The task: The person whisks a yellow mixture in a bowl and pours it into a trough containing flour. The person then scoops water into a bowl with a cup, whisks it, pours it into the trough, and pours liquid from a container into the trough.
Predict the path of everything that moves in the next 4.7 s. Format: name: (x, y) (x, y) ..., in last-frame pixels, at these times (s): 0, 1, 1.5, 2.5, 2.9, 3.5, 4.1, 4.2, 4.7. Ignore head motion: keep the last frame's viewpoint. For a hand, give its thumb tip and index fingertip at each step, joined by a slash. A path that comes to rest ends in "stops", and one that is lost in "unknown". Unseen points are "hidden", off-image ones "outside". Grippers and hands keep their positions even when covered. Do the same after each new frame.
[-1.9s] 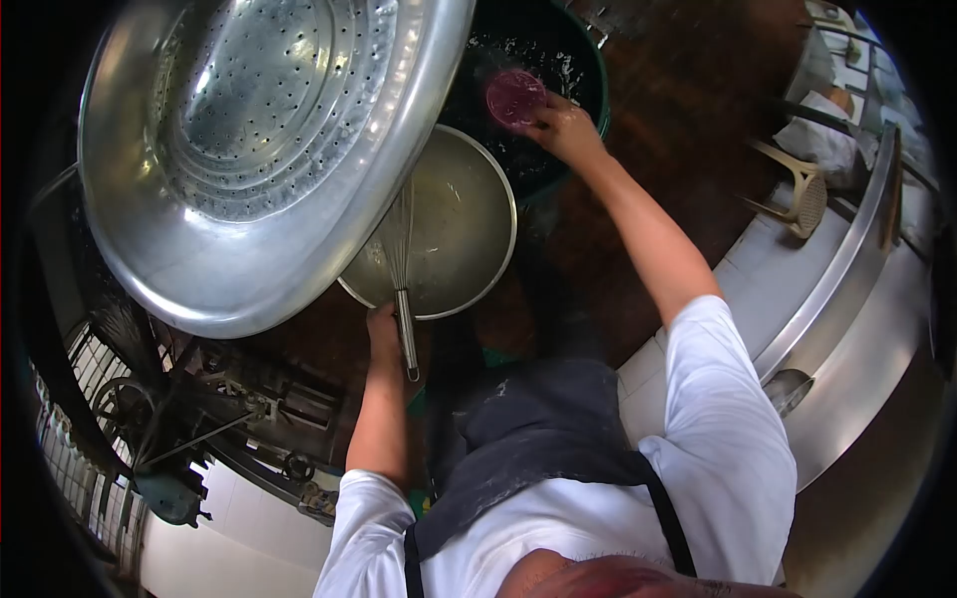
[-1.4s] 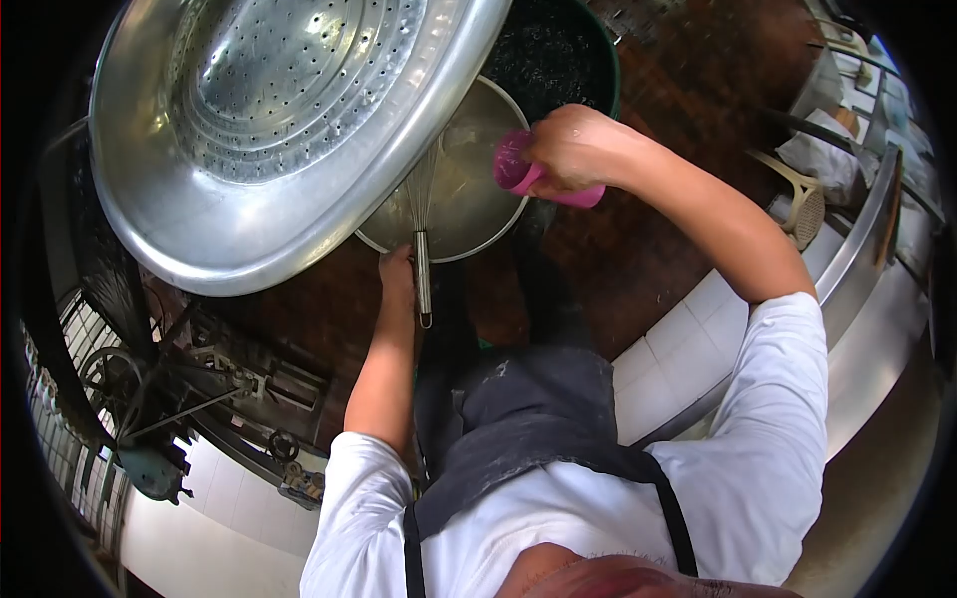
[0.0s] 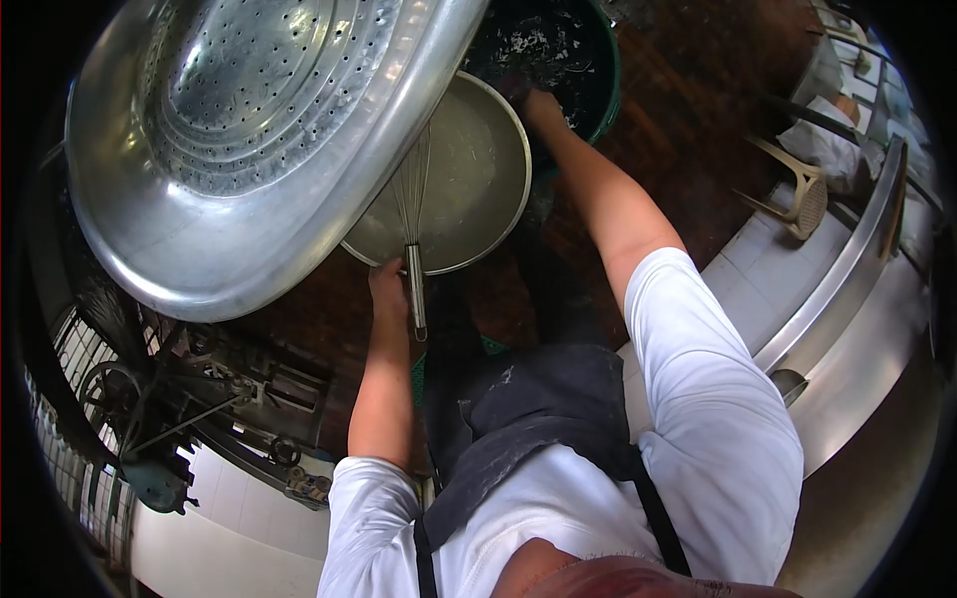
pink plastic cup: (513, 93) (635, 284) (582, 480) (656, 282) (511, 141) (536, 129) (688, 417) (677, 450) (665, 536)
steel mixing bowl: (441, 178) (479, 212) (577, 377) (478, 326) (420, 281) (435, 289) (479, 315) (509, 341) (604, 448)
metal wire whisk: (413, 236) (448, 262) (517, 388) (428, 342) (385, 323) (407, 326) (423, 343) (444, 363) (557, 450)
left hand: (397, 256)/(401, 249) (418, 291)/(413, 270) (477, 400)/(492, 370) (392, 353)/(399, 340) (360, 341)/(365, 329) (379, 360)/(382, 354) (383, 367)/(390, 325) (403, 384)/(415, 337) (532, 456)/(551, 435)
right hand: (519, 106)/(526, 105) (653, 335)/(669, 315) (580, 483)/(611, 462) (659, 335)/(678, 318) (527, 116)/(543, 139) (546, 104)/(562, 114) (664, 456)/(693, 451) (653, 482)/(678, 473) (634, 536)/(643, 530)

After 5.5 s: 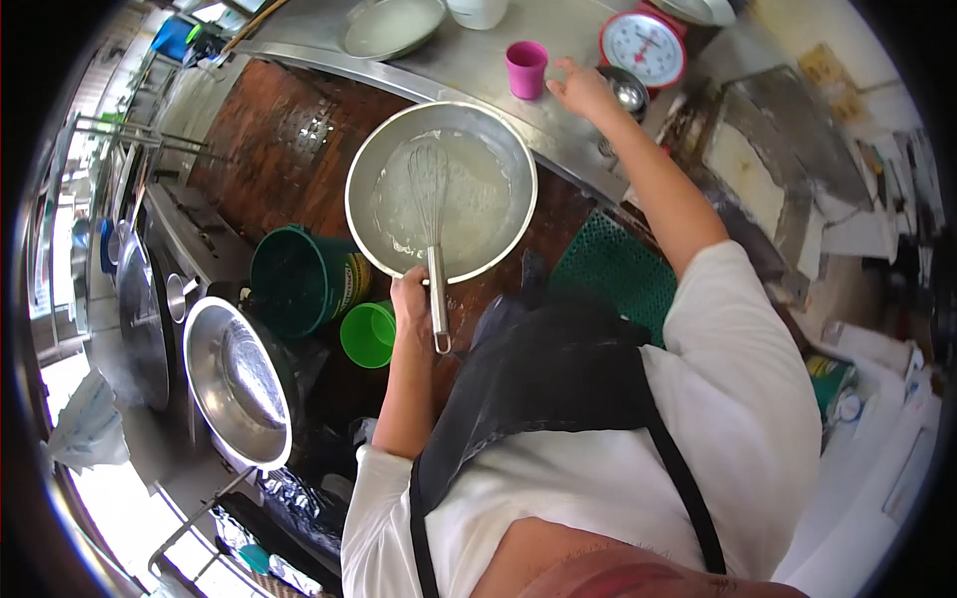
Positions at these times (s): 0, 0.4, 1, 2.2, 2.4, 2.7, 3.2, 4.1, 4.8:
steel mixing bowl: (441, 193) (561, 193) (744, 157) (778, 126) (707, 74) (436, 38) (300, 29) (324, 14) (324, 14)
metal wire whisk: (434, 242) (574, 260) (794, 226) (812, 221) (765, 151) (594, 61) (531, 41) (553, 33) (578, 43)
left hand: (425, 273)/(423, 260) (536, 273)/(539, 281) (760, 207)/(736, 169) (757, 158)/(764, 112) (682, 122)/(663, 71) (437, 94)/(417, 81) (302, 42)/(304, 47) (391, 45)/(397, 50) (388, 51)/(384, 51)
right hand: (550, 82)/(558, 65) (556, 323)/(550, 306) (794, 277)/(799, 253) (802, 267)/(805, 263) (767, 221)/(772, 212) (640, 128)/(646, 115) (566, 85)/(576, 73) (569, 78)/(582, 72) (597, 98)/(605, 93)

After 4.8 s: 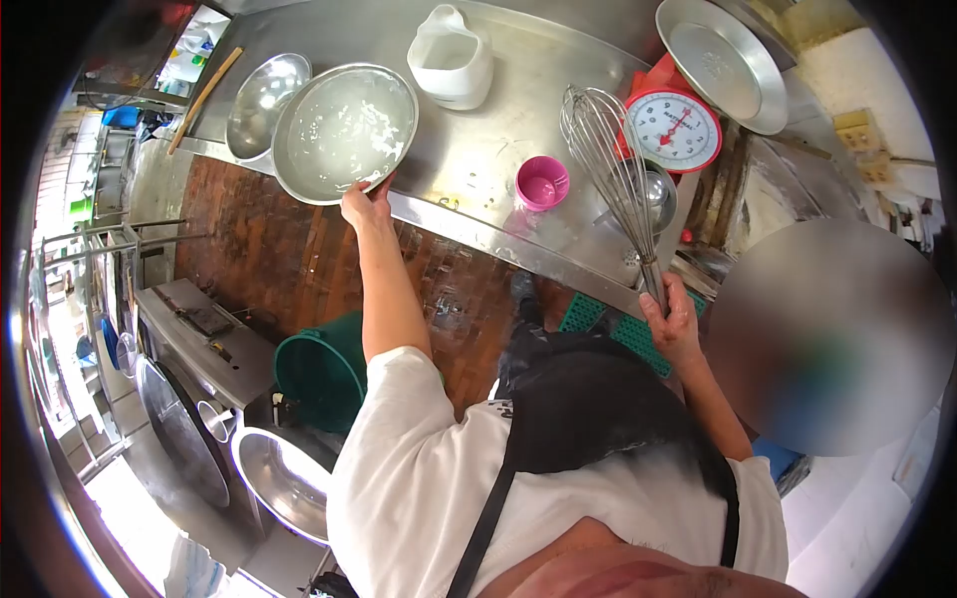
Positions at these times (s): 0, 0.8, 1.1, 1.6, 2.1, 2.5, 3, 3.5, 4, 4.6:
steel mixing bowl: (345, 133) (578, 270) (721, 294) (778, 286) (785, 276) (780, 273) (783, 276) (785, 274) (783, 271) (794, 279)
metal wire whisk: (621, 194) (797, 284) (830, 329) (800, 304) (807, 294) (816, 306) (807, 322) (809, 276) (817, 321) (814, 320)
left hand: (366, 181)/(358, 170) (577, 369)/(555, 331) (692, 368)/(683, 339) (744, 321)/(744, 308) (758, 311)/(755, 302) (755, 313)/(751, 303) (761, 315)/(756, 306) (762, 311)/(758, 302) (756, 305)/(753, 298) (778, 317)/(769, 295)
right hand: (645, 295)/(652, 277) (789, 356)/(788, 336) (828, 377)/(830, 357) (806, 336)/(809, 320) (817, 322)/(815, 312) (830, 321)/(826, 314) (823, 332)/(819, 326) (818, 302)/(815, 297) (829, 337)/(825, 330) (823, 343)/(819, 334)

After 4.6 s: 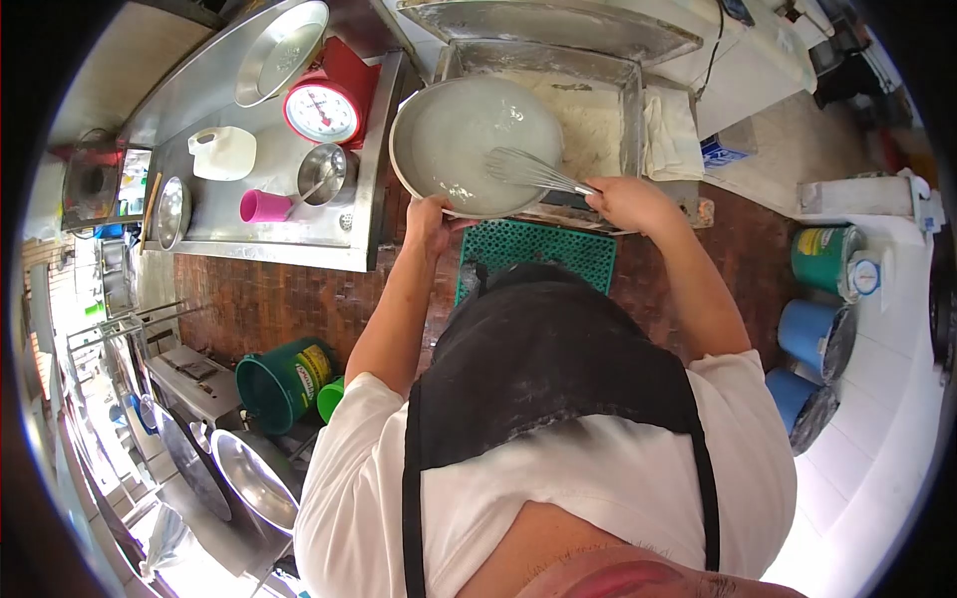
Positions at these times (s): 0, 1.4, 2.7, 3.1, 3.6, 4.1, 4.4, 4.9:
pink plastic cup: (265, 206) (265, 206) (265, 206) (265, 206) (208, 254) (243, 385) (278, 380) (266, 380)
steel mixing bowl: (476, 147) (489, 118) (394, 167) (255, 346) (273, 397) (292, 412) (303, 410) (304, 401)
metal wire whisk: (544, 176) (567, 143) (477, 170) (280, 345) (286, 394) (298, 404) (307, 404) (310, 400)
left hand: (452, 201)/(451, 184) (471, 159)/(436, 142) (406, 243)/(383, 223) (288, 382)/(284, 374) (296, 421)/(298, 415) (306, 424)/(306, 423) (314, 424)/(314, 423) (320, 425)/(320, 425)
right hand: (589, 199)/(594, 191) (604, 181)/(603, 166) (541, 223)/(543, 191) (235, 296)/(228, 277) (209, 255)/(215, 241) (239, 391)/(241, 380) (269, 383)/(274, 373) (270, 381)/(268, 375)

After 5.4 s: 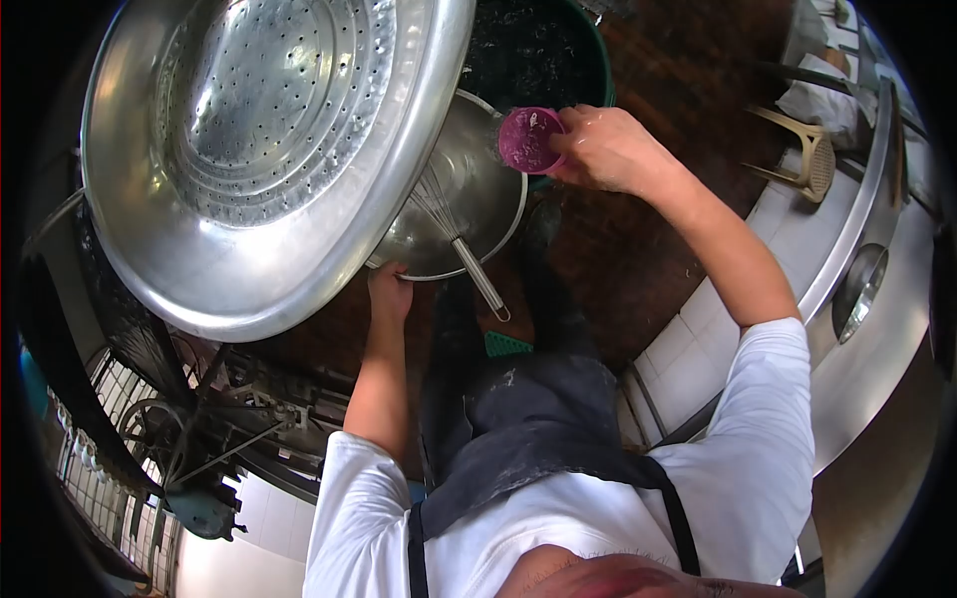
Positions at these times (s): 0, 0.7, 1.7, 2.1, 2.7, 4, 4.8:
pink plastic cup: (531, 141) (528, 234) (516, 99) (541, 109) (539, 229) (517, 101) (714, 314)
steel mixing bowl: (447, 190) (444, 190) (452, 191) (452, 188) (447, 189) (453, 190) (556, 227)
metal wire whisk: (456, 239) (456, 238) (457, 240) (458, 239) (460, 237) (464, 239) (552, 292)
left hand: (399, 265)/(399, 253) (394, 262)/(395, 254) (398, 266)/(397, 255) (398, 263)/(398, 251) (402, 262)/(401, 254) (405, 263)/(400, 252) (470, 295)/(467, 257)
right hand: (564, 167)/(572, 149) (480, 211)/(533, 197) (515, 117)/(526, 111) (556, 144)/(561, 123) (499, 220)/(524, 195) (519, 119)/(525, 117) (713, 368)/(738, 347)

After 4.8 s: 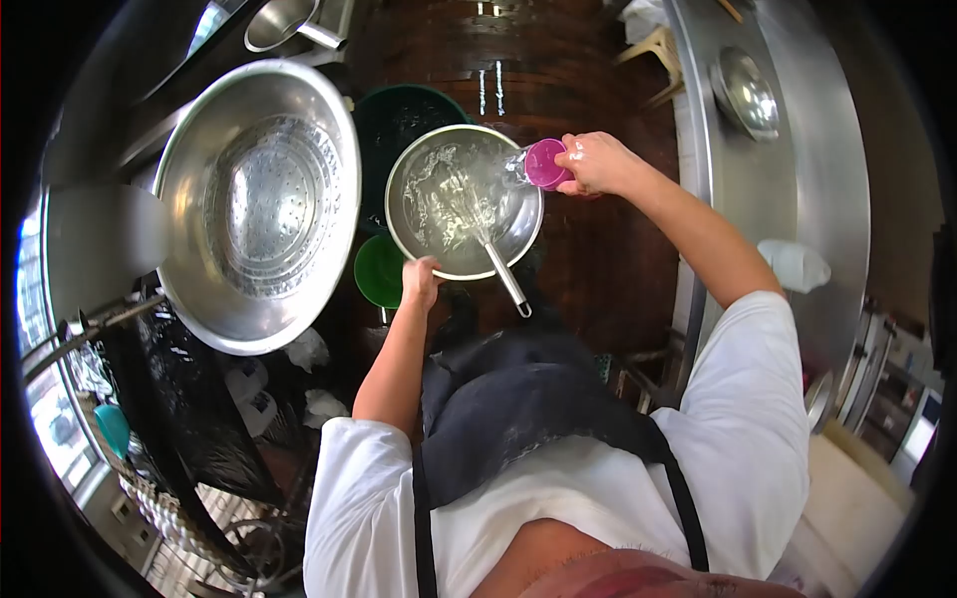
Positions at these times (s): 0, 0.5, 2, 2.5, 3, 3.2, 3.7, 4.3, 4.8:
pink plastic cup: (547, 164) (707, 229) (745, 210) stops
steel mixing bowl: (464, 202) (592, 199) (718, 469) (731, 489) (741, 500) (738, 507) (775, 432) (747, 332) (754, 347)
metal wire whisk: (487, 242) (604, 244) (717, 492) (718, 509) (714, 511) (719, 513) (758, 472) (731, 347) (734, 359)
left hand: (436, 266)/(426, 248) (546, 245)/(540, 219) (695, 471)/(694, 464) (715, 494)/(724, 478) (725, 500)/(747, 494) (726, 501)/(746, 503) (731, 450)/(740, 432) (709, 332)/(708, 329) (807, 296)/(814, 275)
right hand: (564, 186)/(572, 166) (682, 247)/(682, 233) (687, 511)/(702, 500) (695, 520)/(704, 512) (697, 518)/(704, 512) (697, 523)/(705, 517) (727, 493)/(743, 481) (717, 473)/(724, 464) (709, 489)/(713, 482)

